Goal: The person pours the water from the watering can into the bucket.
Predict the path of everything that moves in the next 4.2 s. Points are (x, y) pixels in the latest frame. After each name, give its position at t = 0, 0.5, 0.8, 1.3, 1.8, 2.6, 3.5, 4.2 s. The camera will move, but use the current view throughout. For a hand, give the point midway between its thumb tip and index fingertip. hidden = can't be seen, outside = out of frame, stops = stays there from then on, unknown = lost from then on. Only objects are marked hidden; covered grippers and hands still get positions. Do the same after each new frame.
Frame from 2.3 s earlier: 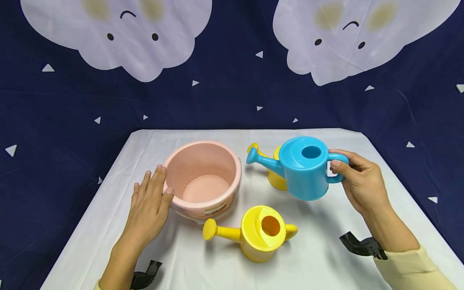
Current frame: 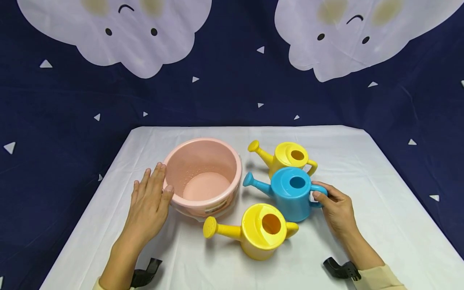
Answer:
right hand: (315, 188) (312, 193) (311, 195) (311, 198) (317, 190) (320, 162) (308, 161) (306, 163)

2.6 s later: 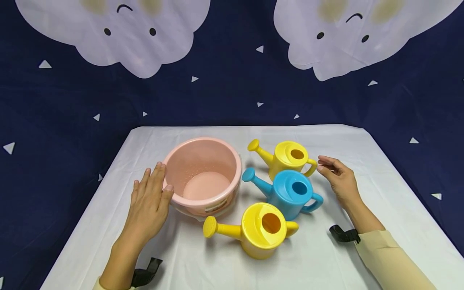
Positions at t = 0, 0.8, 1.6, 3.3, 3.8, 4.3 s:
yellow watering can: (289, 160) (289, 160) (289, 159) (291, 158) (294, 155) (300, 150)
right hand: (320, 161) (308, 160) (307, 162) (310, 158) (315, 154) (320, 145)

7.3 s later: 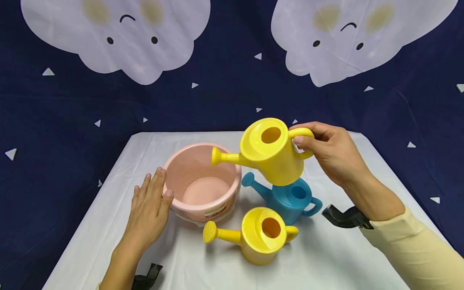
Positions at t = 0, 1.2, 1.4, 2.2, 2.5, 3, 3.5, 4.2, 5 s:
yellow watering can: (273, 151) (265, 145) (264, 145) (264, 140) (261, 141) (260, 142) (257, 141) (257, 138) (253, 140)
right hand: (293, 136) (278, 125) (276, 124) (271, 120) (266, 119) (264, 119) (260, 118) (259, 115) (253, 117)

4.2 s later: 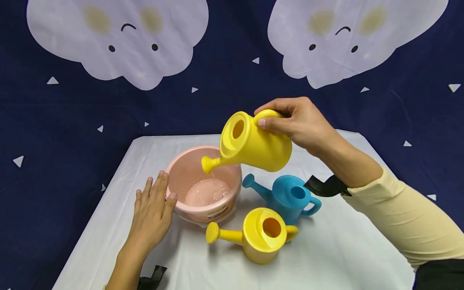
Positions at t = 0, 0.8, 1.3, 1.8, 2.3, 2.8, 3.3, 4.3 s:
right hand: (257, 119) (251, 121) (250, 122) (250, 122) (249, 123) (248, 123) (247, 123) (243, 125)

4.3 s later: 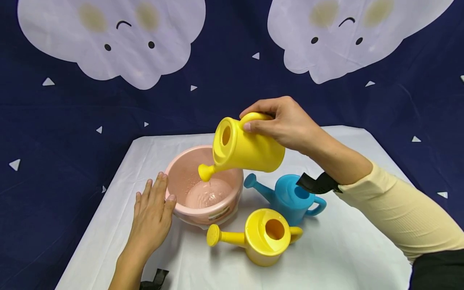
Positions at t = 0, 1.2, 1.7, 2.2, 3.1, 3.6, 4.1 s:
right hand: (243, 123) (238, 122) (237, 122) (235, 122) (230, 121) (230, 122) unknown

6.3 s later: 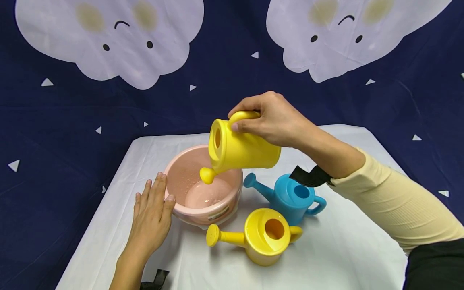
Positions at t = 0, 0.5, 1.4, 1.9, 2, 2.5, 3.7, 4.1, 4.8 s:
yellow watering can: (244, 144) (245, 141) (255, 137) (260, 134) (263, 134) (269, 133) (282, 132) (288, 137) (291, 146)
right hand: (232, 123) (235, 120) (253, 114) (267, 112) (272, 111) (283, 111) (307, 115) (313, 122) (314, 137)

